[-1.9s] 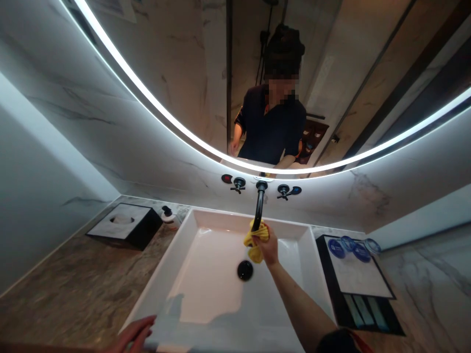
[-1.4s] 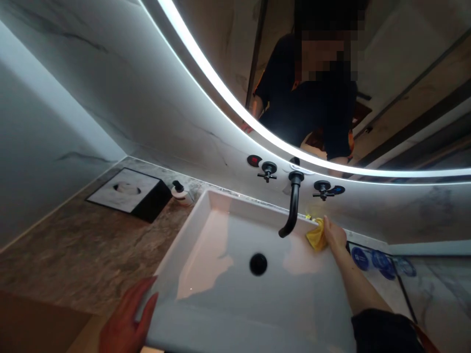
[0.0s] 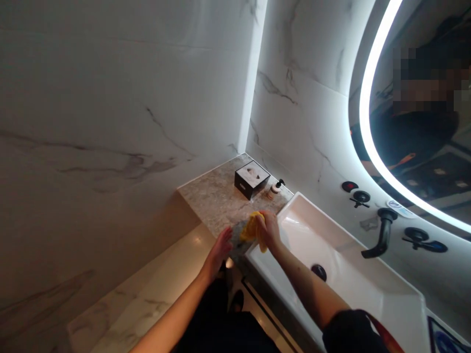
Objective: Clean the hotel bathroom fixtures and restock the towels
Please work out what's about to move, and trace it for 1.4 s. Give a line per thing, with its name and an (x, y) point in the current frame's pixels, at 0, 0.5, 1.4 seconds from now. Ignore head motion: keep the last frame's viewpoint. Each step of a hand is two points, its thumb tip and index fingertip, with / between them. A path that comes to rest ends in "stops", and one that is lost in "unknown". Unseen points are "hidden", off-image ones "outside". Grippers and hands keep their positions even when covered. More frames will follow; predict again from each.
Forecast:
yellow cleaning cloth: (254, 228) (266, 208) (278, 189)
white soap bottle with black pump: (275, 189) (275, 189) (296, 191)
right hand: (252, 216)/(249, 218) (267, 190)/(281, 190) (286, 187)/(308, 188)

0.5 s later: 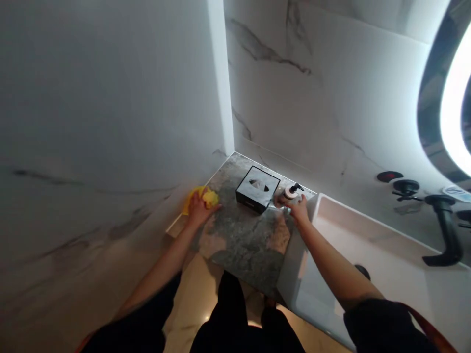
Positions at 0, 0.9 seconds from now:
yellow cleaning cloth: (294, 229) (290, 189)
white soap bottle with black pump: (292, 195) (347, 215)
right hand: (286, 202)/(299, 194) (335, 220)/(363, 209)

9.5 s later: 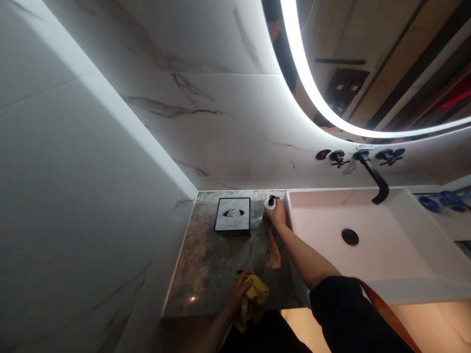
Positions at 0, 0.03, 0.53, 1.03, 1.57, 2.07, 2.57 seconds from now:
yellow cleaning cloth: (252, 298) (252, 297) (261, 258) (254, 249) (245, 237) stops
white tissue: (233, 213) (233, 213) (233, 213) (233, 213) (223, 211) (225, 210) (232, 211)
left hand: (252, 280)/(256, 276) (250, 277)/(253, 274) (233, 249)/(235, 248) (218, 214)/(217, 204) (213, 209)/(213, 211) (220, 217)/(225, 209) (231, 206)/(233, 209)
right hand: (268, 207)/(272, 199) (268, 207)/(273, 199) (257, 256)/(259, 244) unknown

